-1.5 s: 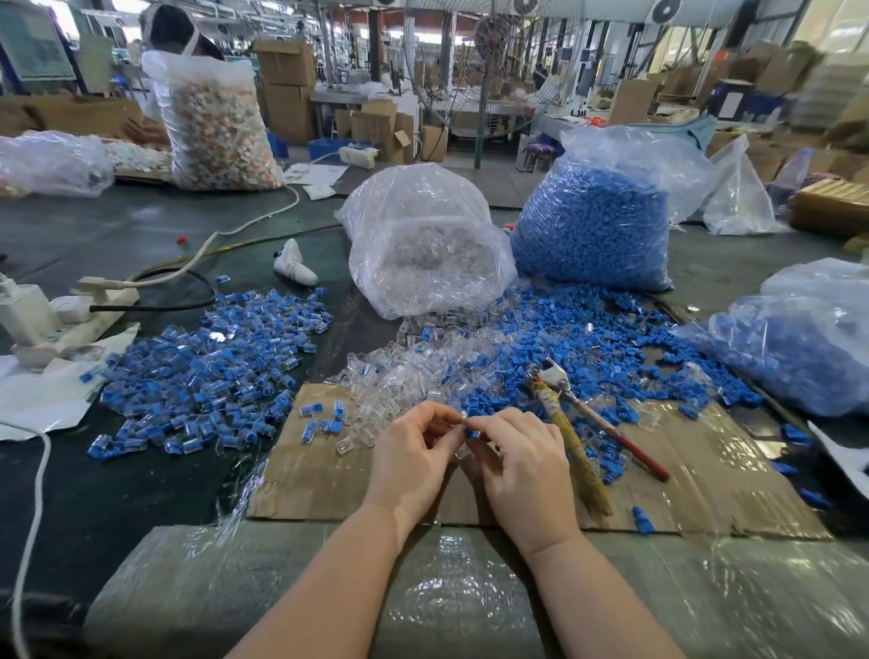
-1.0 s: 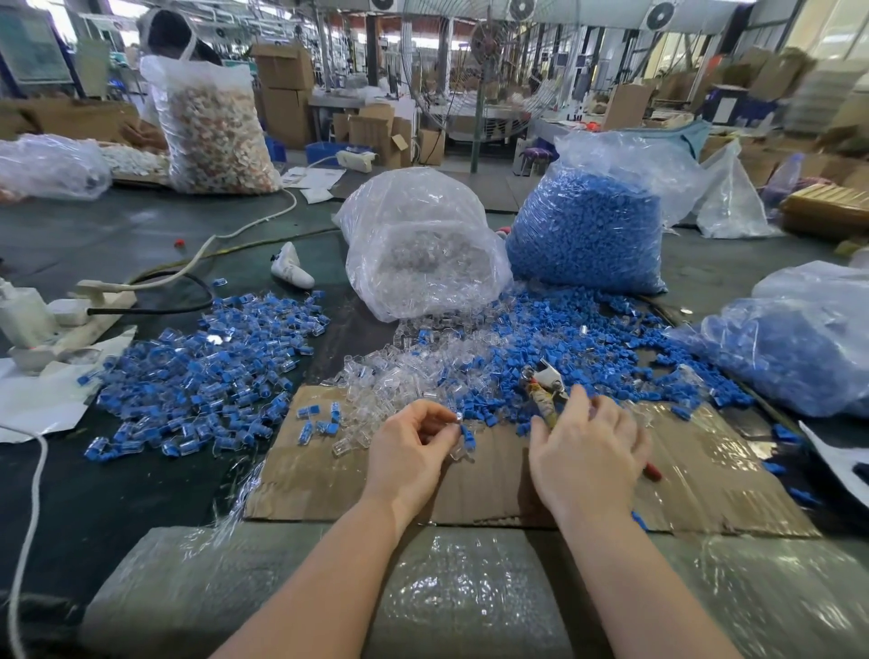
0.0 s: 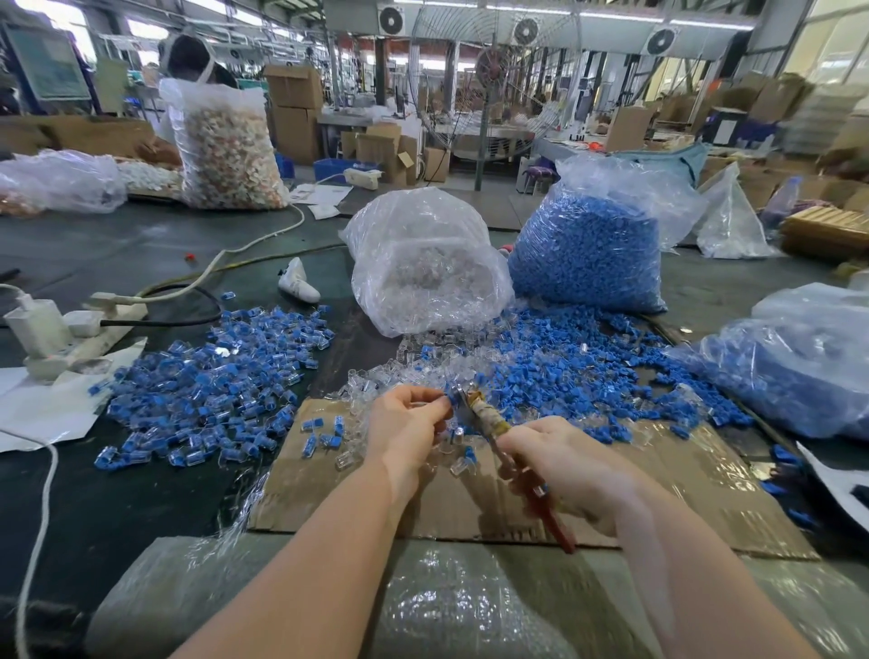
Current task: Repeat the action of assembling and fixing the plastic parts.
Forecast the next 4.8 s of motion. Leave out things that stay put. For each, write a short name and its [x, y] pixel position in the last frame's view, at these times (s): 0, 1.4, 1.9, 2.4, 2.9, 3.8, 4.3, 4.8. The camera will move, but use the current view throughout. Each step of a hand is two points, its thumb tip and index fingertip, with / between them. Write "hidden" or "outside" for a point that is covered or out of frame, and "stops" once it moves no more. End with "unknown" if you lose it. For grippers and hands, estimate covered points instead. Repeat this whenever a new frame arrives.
pliers with red and yellow handles: [500, 433] [495, 453] [499, 457] [493, 453] [532, 434] [536, 417] [553, 440] [553, 440]
small blue and clear plastic part: [449, 398] [446, 414] [451, 422] [448, 413] hidden hidden hidden hidden
small blue and clear plastic part: hidden hidden hidden hidden hidden [453, 433] [466, 439] [467, 443]
left hand: [446, 403]/[445, 400] [439, 419]/[442, 415] [445, 425]/[448, 420] [443, 416]/[445, 410] [383, 408]/[387, 397] [459, 436]/[457, 418] [471, 438]/[472, 425] [460, 436]/[464, 430]
right hand: [496, 446]/[503, 464] [511, 481]/[501, 486] [520, 483]/[502, 491] [515, 477]/[501, 483] [515, 447]/[550, 406] [524, 428]/[549, 396] [475, 444]/[466, 434] [484, 466]/[480, 459]

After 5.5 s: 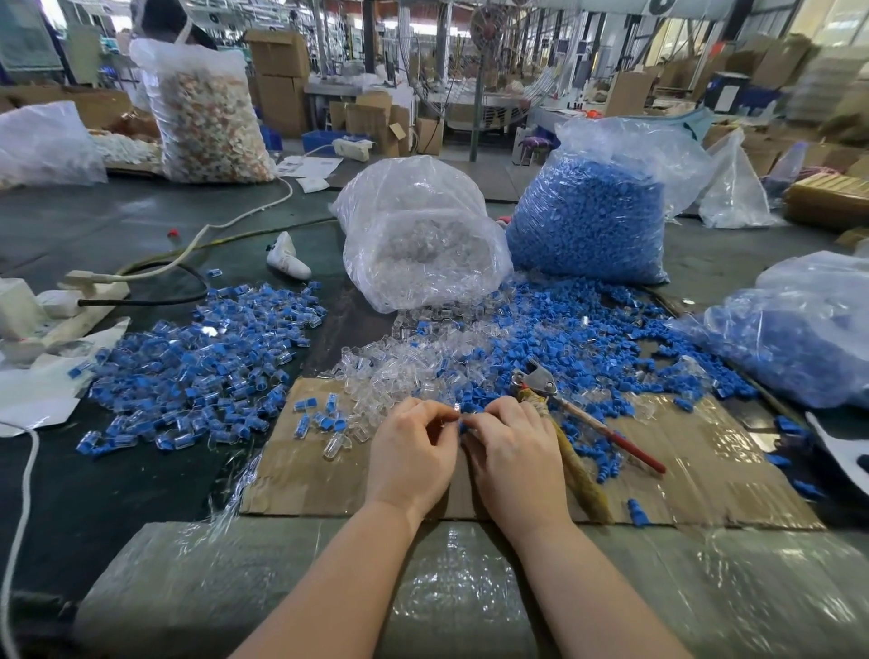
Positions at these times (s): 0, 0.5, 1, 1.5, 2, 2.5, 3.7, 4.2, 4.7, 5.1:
pliers with red and yellow handles: [557, 420] [557, 420] [557, 420] [557, 420] [557, 420] [543, 407] [504, 402] [502, 421] stops
small blue and clear plastic part: [462, 423] [463, 415] [465, 420] [464, 421] [462, 420] [461, 419] [458, 387] stops
left hand: [451, 414]/[459, 406] [449, 417]/[461, 409] [459, 421]/[467, 413] [456, 416]/[466, 413] [462, 420]/[467, 417] [460, 420]/[464, 415] [454, 385]/[453, 383] [445, 391]/[447, 392] stops
right hand: [471, 434]/[475, 440] [479, 421]/[487, 431] [475, 424]/[486, 436] [469, 434]/[472, 428] [454, 439]/[464, 423] [537, 419]/[581, 392] [494, 420]/[513, 437] [504, 460]/[497, 434] [508, 457]/[502, 449] [512, 448]/[504, 447]

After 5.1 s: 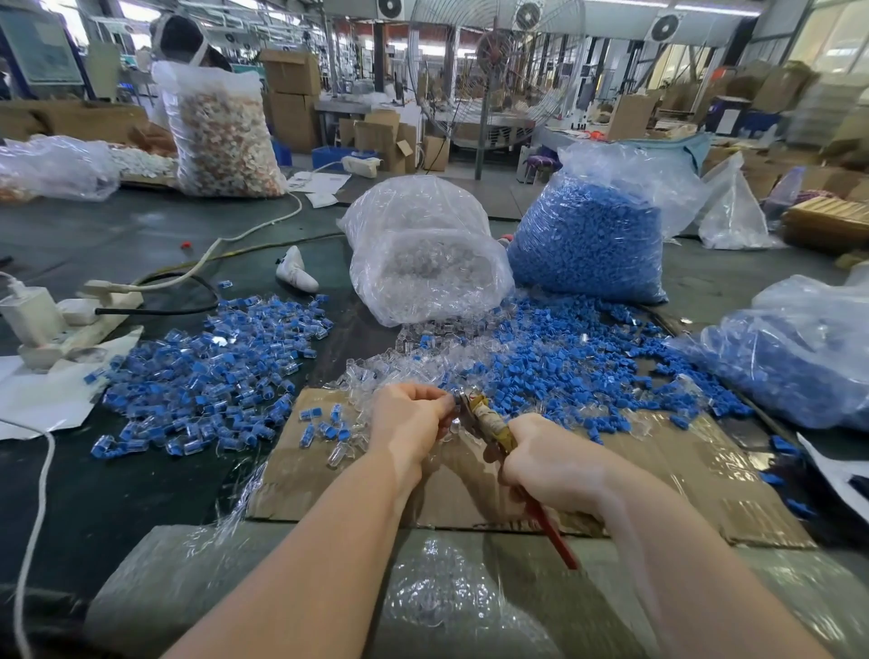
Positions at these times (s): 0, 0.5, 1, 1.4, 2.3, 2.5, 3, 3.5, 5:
pliers with red and yellow handles: [497, 432] [543, 413] [557, 414] [557, 405] [567, 422] stops
left hand: [448, 400]/[450, 399] [367, 383]/[369, 381] [353, 393]/[354, 378] [438, 413]/[440, 396] [477, 435]/[477, 428] [469, 430]/[472, 420] [452, 429]/[460, 414] [460, 424]/[461, 417] [459, 431]/[465, 426]
right hand: [510, 461]/[502, 460] [520, 423]/[559, 417] [540, 417]/[583, 419] [539, 412]/[576, 404] [519, 417]/[506, 418] [514, 418]/[506, 419] [497, 445]/[496, 438] [493, 422]/[489, 421] [472, 437]/[480, 446]

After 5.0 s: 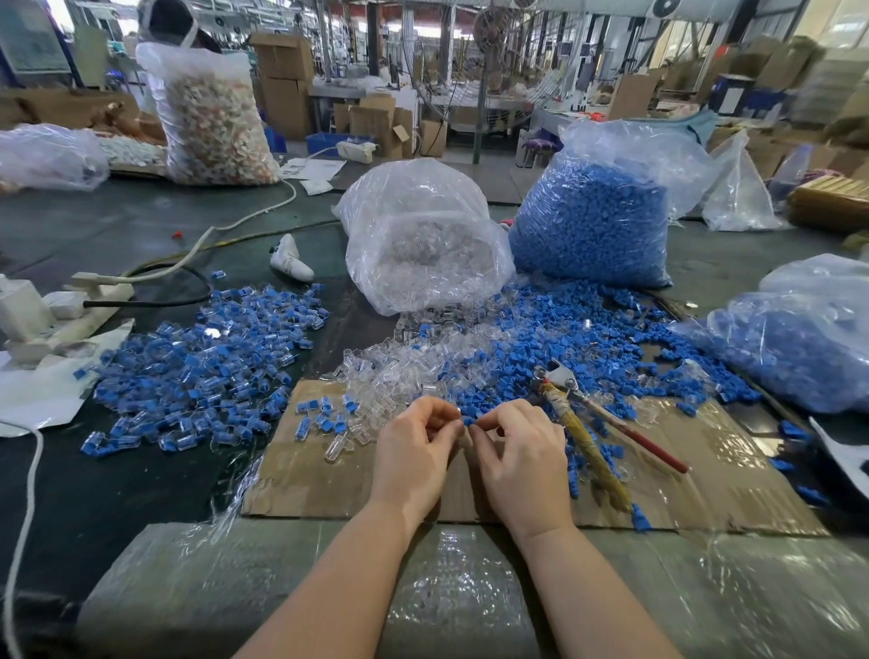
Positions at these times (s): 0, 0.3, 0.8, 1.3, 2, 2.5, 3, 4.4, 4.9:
pliers with red and yellow handles: [574, 420] [574, 420] [574, 420] [574, 420] [562, 393] [569, 405] [511, 392] [508, 409] [518, 396]
small blue and clear plastic part: [466, 420] [464, 420] [462, 420] [462, 421] [460, 416] [457, 408] [448, 370] [448, 383] hidden
left hand: [460, 421]/[466, 416] [457, 418]/[466, 415] [455, 417]/[464, 415] [457, 418]/[464, 417] [459, 418]/[459, 415] [456, 410]/[456, 408] [440, 371]/[442, 372] [439, 386]/[440, 383] [416, 367]/[417, 368]
right hand: [473, 428]/[482, 437] [469, 433]/[475, 424] [469, 431]/[463, 416] [467, 433]/[464, 420] [540, 406]/[575, 383] [566, 418]/[602, 413] [503, 421]/[514, 432] [524, 443]/[510, 446] [482, 431]/[496, 432]

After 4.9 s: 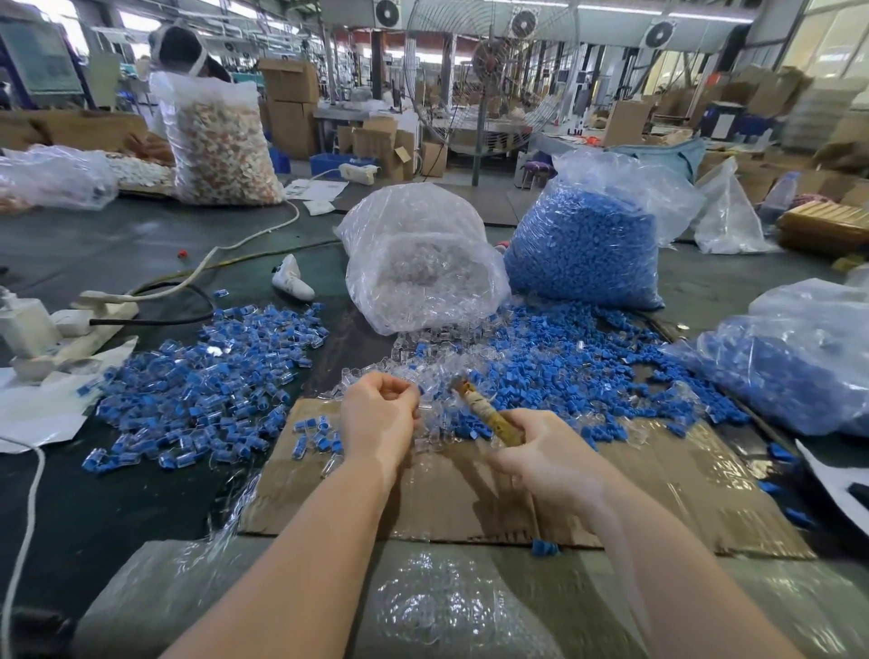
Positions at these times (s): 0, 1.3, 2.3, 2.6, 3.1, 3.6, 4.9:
pliers with red and yellow handles: [498, 423] [568, 415] stops
left hand: [412, 387]/[413, 388] [480, 437]/[486, 421] [482, 443]/[487, 427] [477, 443]/[488, 428] [469, 442]/[480, 438] [466, 434]/[473, 433] [465, 434]/[477, 434]
right hand: [475, 451]/[488, 452] [557, 421]/[583, 395] [517, 427]/[521, 433] [487, 444]/[491, 451] [506, 427]/[506, 435] [496, 430]/[485, 421] [467, 454]/[465, 433]

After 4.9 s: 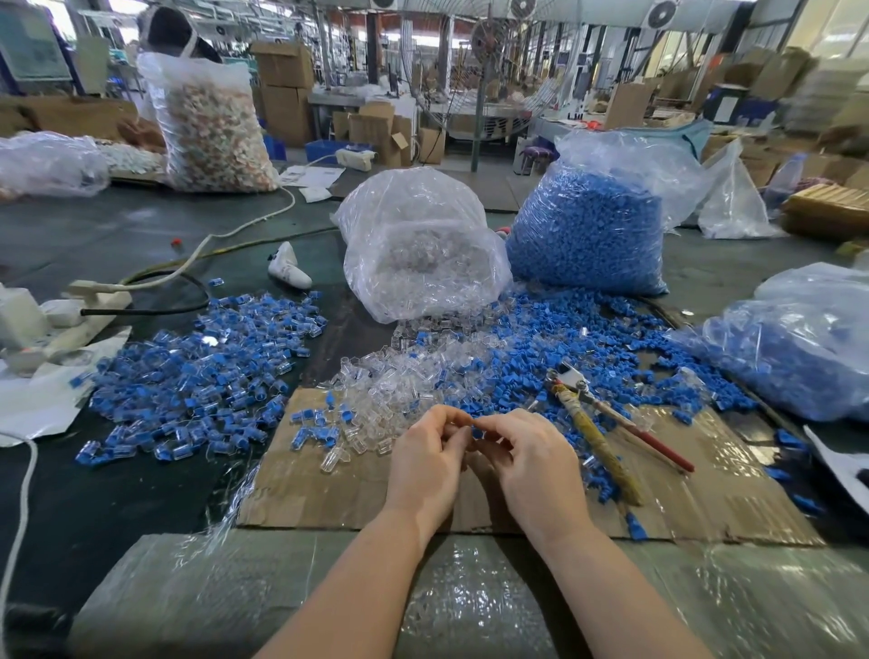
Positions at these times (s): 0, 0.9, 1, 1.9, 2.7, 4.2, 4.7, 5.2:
pliers with red and yellow handles: [584, 420] [580, 407] [580, 411] [519, 406] [490, 426] [583, 411] [591, 414] [605, 409]
small blue and clear plastic part: [475, 432] [473, 425] [472, 424] [456, 380] [439, 397] hidden hidden hidden
left hand: [468, 423]/[480, 423] [469, 429]/[475, 423] [468, 428]/[475, 423] [448, 382]/[453, 380] [427, 388]/[433, 388] [342, 382]/[345, 374] [389, 394]/[392, 370] [498, 444]/[502, 427]
right hand: [471, 443]/[468, 422] [575, 413]/[619, 396] [578, 426]/[618, 400] [514, 431]/[529, 442] [503, 468]/[498, 455] [561, 419]/[599, 411] [575, 417]/[616, 400] [544, 432]/[534, 406]

